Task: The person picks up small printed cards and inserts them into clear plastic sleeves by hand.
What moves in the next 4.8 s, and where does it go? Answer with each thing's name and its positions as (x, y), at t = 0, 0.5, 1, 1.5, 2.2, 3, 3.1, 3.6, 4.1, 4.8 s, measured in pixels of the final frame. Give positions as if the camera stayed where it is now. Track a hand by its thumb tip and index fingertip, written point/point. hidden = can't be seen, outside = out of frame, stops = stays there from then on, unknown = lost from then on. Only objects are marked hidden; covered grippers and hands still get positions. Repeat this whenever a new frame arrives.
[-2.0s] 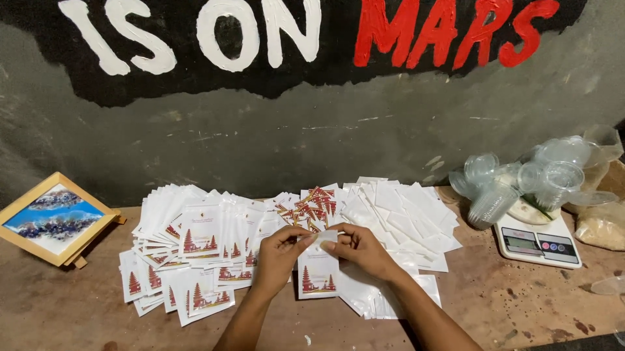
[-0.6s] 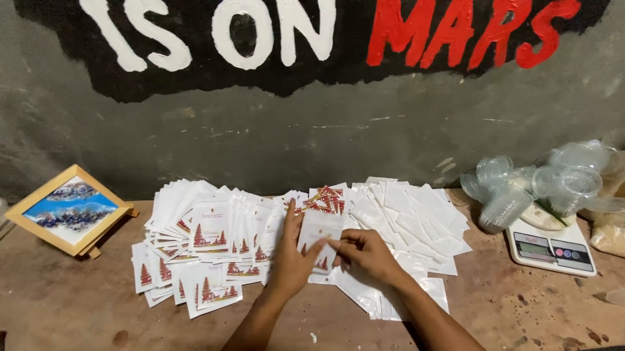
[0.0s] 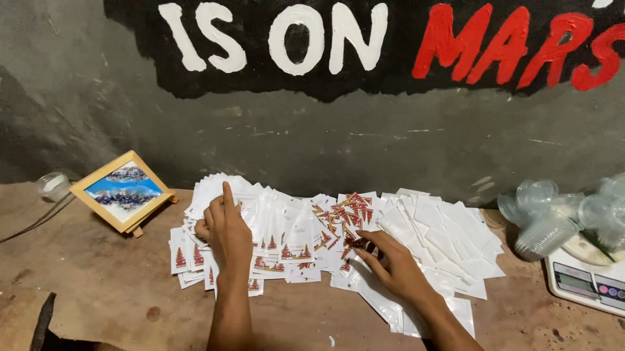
clear sleeve with printed temple card inside: (312, 234) (279, 224) (248, 215) stops
clear plastic sleeve with white back: hidden hidden hidden hidden (376, 247) (356, 250) (362, 232) (353, 250) (356, 246) (383, 242)
left hand: (236, 208)/(226, 186) (260, 207)/(245, 196) (328, 237)/(327, 229) (370, 308)/(375, 264) (354, 253)/(359, 243) (353, 245)/(339, 214) (350, 243)/(331, 210) (337, 231)/(331, 228) (341, 234)/(340, 229) (373, 300)/(380, 252)
right hand: (359, 253)/(356, 233) (360, 255)/(354, 246) (402, 229)/(404, 223) (400, 231)/(421, 214) (431, 244)/(394, 221) (375, 241)/(374, 228) (382, 234)/(390, 234) (363, 255)/(381, 264) (367, 255)/(375, 249) (380, 241)/(362, 245)

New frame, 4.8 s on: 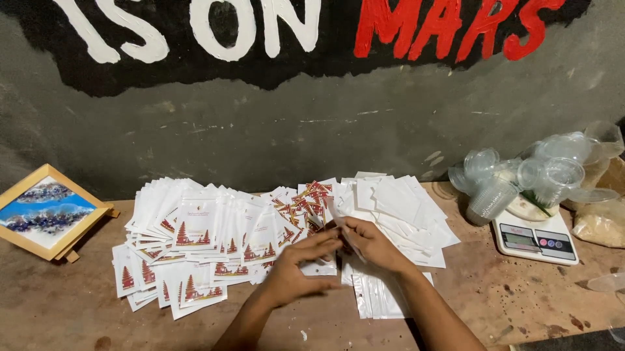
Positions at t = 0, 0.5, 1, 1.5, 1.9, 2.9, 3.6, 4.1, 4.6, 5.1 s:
clear plastic sleeve with white back: (344, 229) (362, 218) (338, 235) (332, 210) (319, 222) (306, 226) (309, 246) (308, 244) (308, 241) (301, 237)
left hand: (339, 289)/(341, 240) (322, 250)/(324, 227) (316, 237)/(319, 234) (291, 220)/(297, 209) (294, 225)/(298, 215) (322, 251)/(287, 203) (333, 266)/(322, 224) (333, 263)/(321, 220) (327, 263)/(320, 220) (316, 245)/(307, 213)
right hand: (341, 229)/(324, 234) (350, 234)/(339, 229) (340, 241)/(325, 256) (335, 226)/(334, 216) (348, 214)/(345, 202) (329, 231)/(341, 232) (321, 243)/(323, 239) (321, 249)/(318, 242) (322, 260)/(311, 247) (323, 243)/(311, 228)

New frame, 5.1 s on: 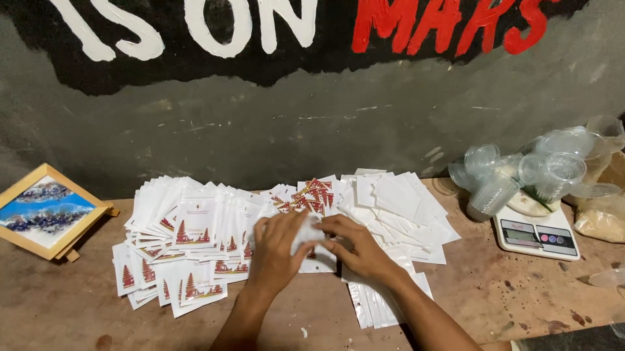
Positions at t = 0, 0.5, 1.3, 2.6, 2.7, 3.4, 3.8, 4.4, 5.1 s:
clear plastic sleeve with white back: (301, 235) (283, 220) (285, 220) (292, 223) (292, 223) (298, 229) stops
small card with red temple print: hidden hidden hidden (339, 218) (341, 215) (353, 211) (344, 221) (337, 225) (336, 221)
left hand: (316, 242)/(307, 211) (295, 228)/(281, 199) (300, 230)/(282, 198) (305, 233)/(290, 200) (306, 235)/(291, 202) (312, 243)/(303, 208) (311, 241)/(302, 207) (311, 243)/(303, 208) (315, 246)/(306, 210)
right hand: (323, 241)/(311, 226) (320, 239)/(306, 222) (332, 246)/(317, 231) (341, 221)/(345, 195) (345, 215)/(347, 191) (346, 220)/(359, 210) (335, 234)/(346, 206) (330, 242)/(331, 201) (332, 235)/(336, 209)

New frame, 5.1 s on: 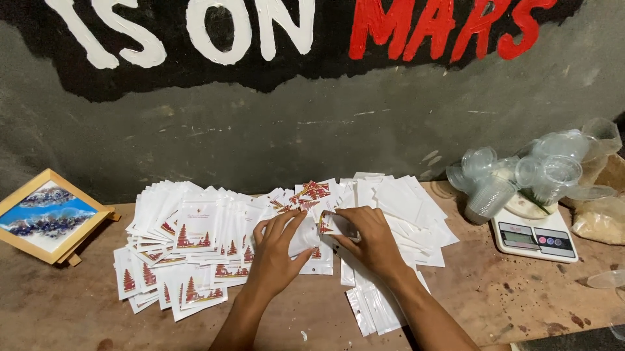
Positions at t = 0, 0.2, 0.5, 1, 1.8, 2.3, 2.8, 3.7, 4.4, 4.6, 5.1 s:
clear plastic sleeve with white back: (300, 235) (301, 236) (298, 236) (297, 237) (299, 241) (303, 245) (306, 231) (310, 244) (315, 250) (316, 251) (311, 234)
small card with red temple print: (335, 224) (329, 229) (322, 234) (319, 235) (315, 238) (314, 243) (308, 231) hidden hidden hidden hidden
left hand: (315, 249)/(306, 213) (316, 250)/(307, 214) (315, 248)/(304, 213) (312, 247)/(306, 218) (317, 255)/(312, 218) (317, 259)/(313, 219) (312, 246)/(301, 209) (326, 261)/(323, 224) (328, 271)/(334, 236) (330, 273)/(336, 237) (308, 241)/(300, 207)
right hand: (331, 238)/(335, 213) (326, 240)/(333, 222) (323, 245)/(328, 228) (323, 247)/(325, 229) (324, 246)/(320, 226) (327, 254)/(322, 230) (338, 230)/(337, 215) (326, 238)/(322, 233) (328, 247)/(336, 247) (332, 248)/(339, 249) (336, 226)/(326, 228)

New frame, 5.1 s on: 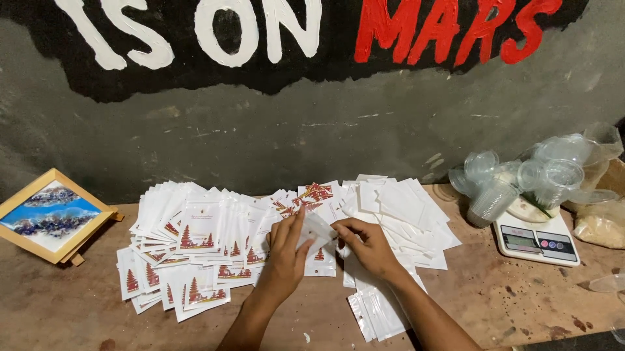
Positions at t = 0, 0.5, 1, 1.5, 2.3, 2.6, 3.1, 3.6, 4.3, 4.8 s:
clear plastic sleeve with white back: (313, 235) (322, 242) (316, 257) (323, 265) (316, 255) (305, 219) (251, 216) (197, 212) stops
small card with red temple print: hidden (325, 249) (317, 264) (323, 271) (315, 261) (304, 225) hidden hidden (197, 221) (197, 221)
clear plastic sleeve with white back: hidden hidden hidden hidden hidden hidden hidden hidden (383, 203) (332, 231)
left hand: (311, 243)/(303, 208) (315, 239)/(309, 213) (306, 232)/(304, 222) (317, 245)/(319, 242) (305, 231)/(307, 219) (291, 225)/(286, 202) (194, 227)/(193, 211) (202, 220)/(195, 205) (291, 235)/(300, 223) (307, 235)/(296, 210)
right hand: (339, 227)/(329, 229) (334, 229)/(332, 214) (326, 247)/(329, 206) (327, 241)/(323, 238) (334, 229)/(330, 242) (349, 216)/(356, 191) (339, 224)/(340, 203) (339, 227)/(333, 217) (376, 221)/(376, 202) (333, 243)/(318, 235)

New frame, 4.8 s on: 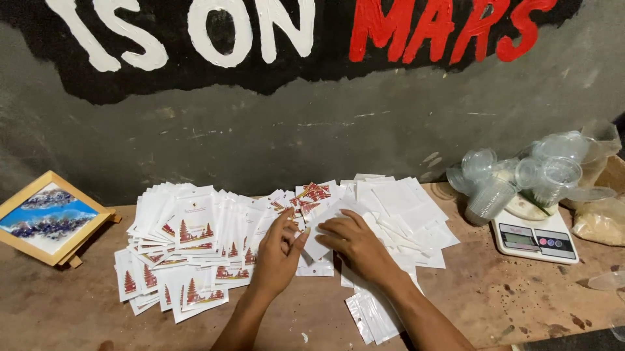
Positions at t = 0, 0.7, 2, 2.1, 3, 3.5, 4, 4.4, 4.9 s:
clear plastic sleeve with white back: (330, 230) (327, 240) (322, 223) (323, 223) (311, 228) (309, 248) (306, 248) (276, 226) (278, 229)
left hand: (305, 234)/(294, 210) (310, 239)/(307, 219) (305, 237)/(299, 214) (299, 231)/(293, 215) (306, 241)/(269, 206) (334, 267)/(321, 227) (327, 262)/(317, 228) (297, 232)/(269, 202) (302, 234)/(273, 203)
right hand: (331, 243)/(315, 235) (328, 242)/(333, 242) (334, 231)/(356, 184) (331, 237)/(345, 191) (330, 234)/(343, 239) (320, 253)/(342, 254) (322, 259)/(318, 229) (326, 240)/(319, 218) (331, 230)/(348, 234)

